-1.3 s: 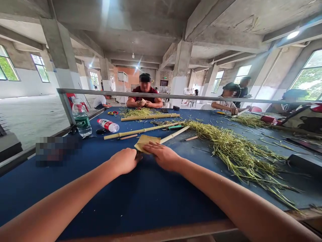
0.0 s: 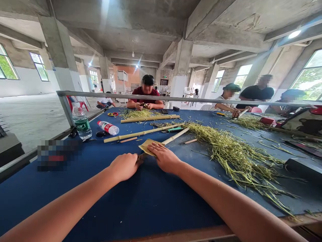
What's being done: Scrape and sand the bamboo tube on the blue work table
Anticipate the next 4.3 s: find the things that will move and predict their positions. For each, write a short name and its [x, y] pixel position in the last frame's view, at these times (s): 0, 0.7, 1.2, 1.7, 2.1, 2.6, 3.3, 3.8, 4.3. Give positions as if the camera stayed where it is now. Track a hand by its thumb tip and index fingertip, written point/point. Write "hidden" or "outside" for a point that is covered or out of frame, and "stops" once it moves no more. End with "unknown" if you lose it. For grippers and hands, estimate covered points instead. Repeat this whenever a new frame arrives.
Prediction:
black sandpaper with tan backing: [151, 146] [147, 146] [153, 146] [149, 142] [164, 138] [167, 138] [163, 140] [168, 137] [143, 143]
left hand: [141, 160]/[136, 164] [140, 160]/[135, 164] [142, 158]/[136, 162] [136, 154]/[128, 158] stops
right hand: [157, 156]/[147, 147] [148, 158]/[139, 150] [148, 157]/[142, 147] [146, 152]/[140, 145] [156, 144]/[152, 139] [160, 143]/[156, 138] [156, 146]/[153, 139] [163, 142]/[160, 137] [140, 157]/[134, 147]

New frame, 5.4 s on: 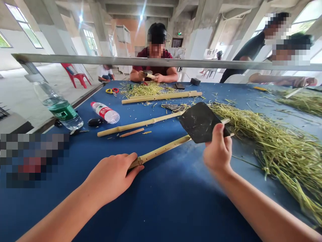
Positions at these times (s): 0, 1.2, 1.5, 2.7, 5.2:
bamboo tube with drilled holes: [179, 142] [187, 137] [205, 114] [281, 129] [185, 155]
black sandpaper with tan backing: [200, 122] [207, 121] [234, 123] [227, 120] [180, 139]
left hand: [142, 166]/[132, 171] [140, 158]/[127, 164] [134, 153]/[124, 158] unknown
right hand: [222, 123]/[206, 124] [200, 125]/[193, 118] [247, 117]/[238, 112] [246, 128]/[238, 115] [191, 159]/[187, 154]

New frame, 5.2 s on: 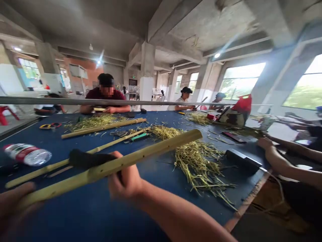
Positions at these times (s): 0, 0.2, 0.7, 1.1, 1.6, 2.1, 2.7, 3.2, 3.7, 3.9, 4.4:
bamboo tube with drilled holes: [101, 171] [69, 182] [35, 194] [46, 193] [57, 203] [52, 202] [49, 205] [50, 204] [47, 205] [46, 206] [53, 202]
black sandpaper with tan backing: [96, 161] [99, 163] [78, 180] [97, 170] [97, 177] [140, 155] [137, 153] [110, 167] [121, 160] [111, 159] [147, 139]
right hand: [105, 173]/[102, 170] [108, 163]/[113, 171] [96, 180]/[93, 182] [108, 170]/[89, 161] [99, 192]/[80, 180] [133, 160]/[129, 152] [131, 156]/[127, 151] [104, 176]/[97, 168] [118, 160]/[118, 162] [119, 148]/[122, 156] [153, 136]/[148, 139]

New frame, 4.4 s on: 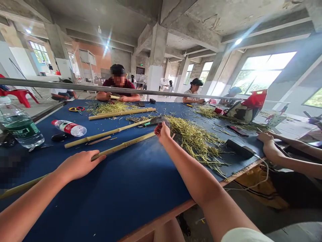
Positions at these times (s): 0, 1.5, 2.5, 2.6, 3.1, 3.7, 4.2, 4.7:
black sandpaper with tan backing: [160, 122] [164, 129] [164, 129] [163, 128] [162, 127] [163, 119] [142, 135] [142, 135]
right hand: [164, 120]/[160, 123] [132, 141]/[131, 145] [145, 129]/[146, 132] [153, 127]/[156, 128] [161, 131]/[164, 132] [169, 120]/[167, 120] [144, 132]/[149, 129] [139, 142]/[140, 131]

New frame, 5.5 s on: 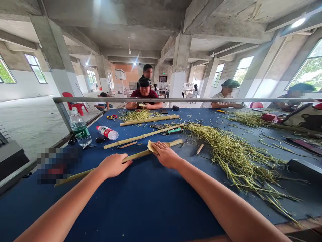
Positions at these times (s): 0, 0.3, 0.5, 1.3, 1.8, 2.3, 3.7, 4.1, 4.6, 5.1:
black sandpaper with tan backing: [155, 147] [170, 141] [173, 140] [169, 141] [165, 143] [159, 143] [167, 133] [193, 132] [212, 143] [212, 143]
white sandpaper sheet: hidden hidden hidden hidden hidden hidden [195, 129] [191, 128] [188, 127] [183, 131]
right hand: [154, 152]/[151, 144] [167, 143]/[165, 140] [169, 142]/[167, 139] [166, 144]/[164, 140] [163, 145]/[161, 141] [158, 148]/[155, 142] [168, 137]/[169, 142] [198, 127]/[198, 132] [188, 133]/[190, 128] unknown

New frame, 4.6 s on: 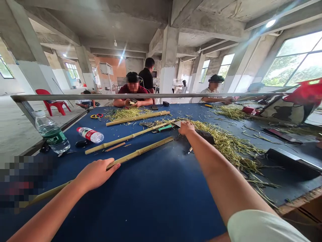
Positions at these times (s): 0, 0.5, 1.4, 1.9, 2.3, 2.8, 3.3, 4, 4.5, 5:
white sandpaper sheet: [179, 124] [174, 128] [160, 141] [161, 147] [158, 148] [156, 149] [155, 147] [154, 147] [149, 150] [147, 150]
left hand: [120, 164]/[113, 170] [121, 164]/[112, 172] [121, 165]/[111, 172] [124, 165]/[114, 173] [126, 166]/[113, 176] stops

